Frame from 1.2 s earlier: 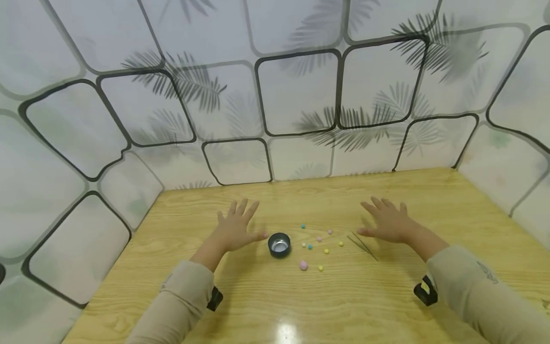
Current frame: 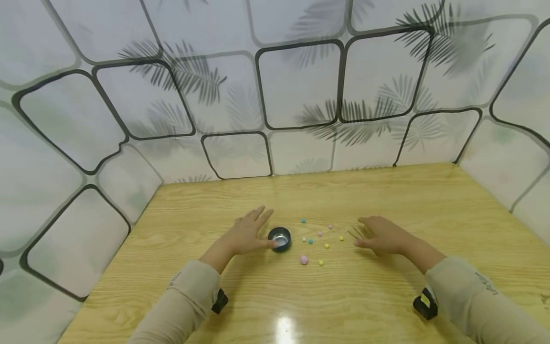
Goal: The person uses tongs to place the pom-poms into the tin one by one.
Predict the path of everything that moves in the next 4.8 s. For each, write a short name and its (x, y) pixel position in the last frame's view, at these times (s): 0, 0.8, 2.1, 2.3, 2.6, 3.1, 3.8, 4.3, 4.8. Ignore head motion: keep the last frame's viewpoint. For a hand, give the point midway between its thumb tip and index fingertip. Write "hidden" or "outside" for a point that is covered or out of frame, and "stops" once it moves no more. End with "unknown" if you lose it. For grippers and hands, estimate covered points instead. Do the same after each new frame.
left hand: (276, 225) (283, 231) (286, 233) stops
right hand: (356, 230) (355, 237) (362, 234) (361, 234) (359, 231) (355, 233) (354, 240) stops

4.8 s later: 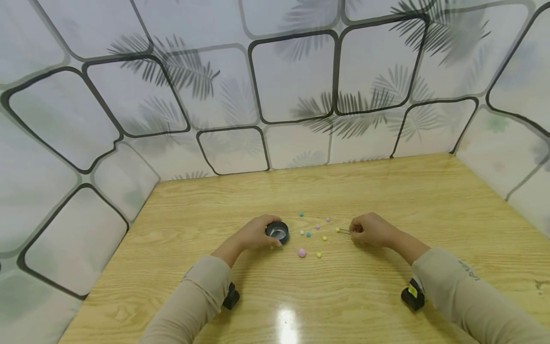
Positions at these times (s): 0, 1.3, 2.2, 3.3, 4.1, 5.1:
metal tweezer tongs: (347, 231) (319, 226) (297, 228) (291, 231) (301, 225) (325, 218)
small yellow pom-pom: (338, 229) (309, 223) (288, 226) (280, 234) stops
right hand: (350, 234) (322, 228) (301, 230) (293, 232) (304, 227) (326, 221)

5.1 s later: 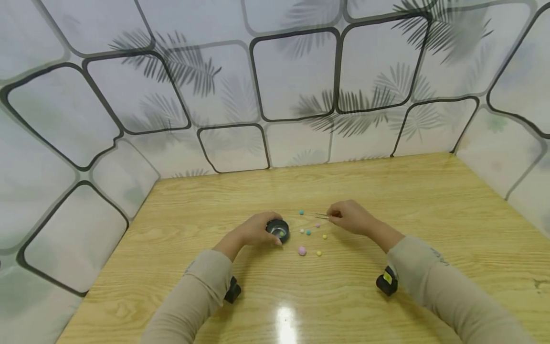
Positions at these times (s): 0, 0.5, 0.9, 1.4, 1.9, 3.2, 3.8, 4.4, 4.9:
metal tweezer tongs: (325, 216) (334, 216) (337, 217) (337, 219) (335, 219) (334, 218) (320, 218) (302, 222) (294, 226)
small pink pom-pom: hidden (328, 217) (328, 217) (328, 217) (326, 217) (325, 217) (310, 216) (293, 220) (285, 224)
right hand: (327, 219) (335, 218) (339, 219) (339, 221) (338, 221) (336, 220) (322, 220) (304, 225) (297, 228)

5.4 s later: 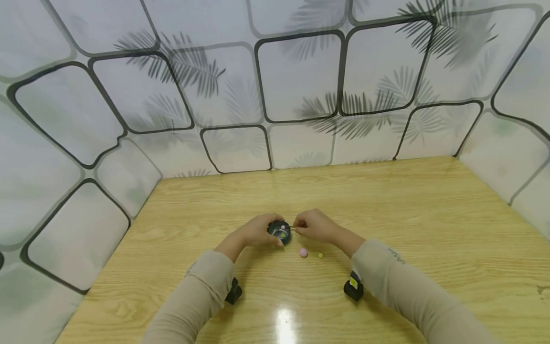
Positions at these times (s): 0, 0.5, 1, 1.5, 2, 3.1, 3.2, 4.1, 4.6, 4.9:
metal tweezer tongs: (292, 227) (290, 228) (294, 224) (306, 218) (312, 215) stops
right hand: (295, 230) (293, 230) (298, 226) (309, 220) (316, 217) (314, 216) stops

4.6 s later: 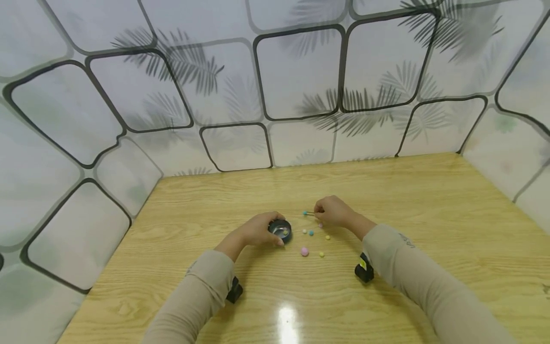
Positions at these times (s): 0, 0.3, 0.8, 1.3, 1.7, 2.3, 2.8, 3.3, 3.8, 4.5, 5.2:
metal tweezer tongs: (313, 213) (311, 213) (306, 216) (298, 223) (293, 225) (290, 226) (294, 224) (308, 219) (321, 219) (330, 223) (330, 226)
small teal pom-pom: (305, 213) (302, 212) (297, 216) (289, 223) (285, 225) (283, 230) hidden hidden hidden hidden hidden
right hand: (315, 216) (313, 214) (308, 218) (300, 226) (295, 228) (293, 228) (296, 225) (311, 221) (324, 222) (333, 225) (332, 227)

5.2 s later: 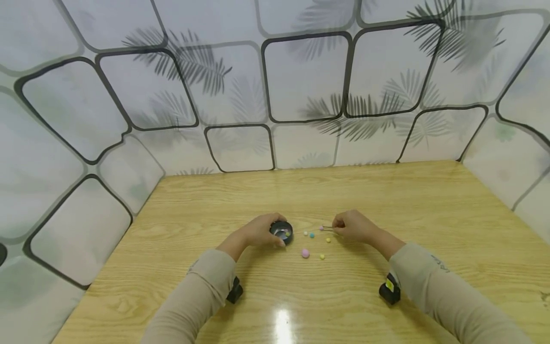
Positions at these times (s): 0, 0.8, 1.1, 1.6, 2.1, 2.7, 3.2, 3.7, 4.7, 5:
metal tweezer tongs: (331, 228) (328, 226) (322, 223) (312, 222) (300, 227) (293, 228) (293, 229) (299, 228) (321, 232) (321, 233)
small pink pom-pom: (321, 228) (319, 225) (313, 221) (302, 221) (291, 226) (284, 228) (286, 233) stops
right hand: (333, 230) (331, 228) (324, 226) (314, 224) (303, 229) (296, 230) (296, 231) (302, 230) (324, 233) (325, 234)

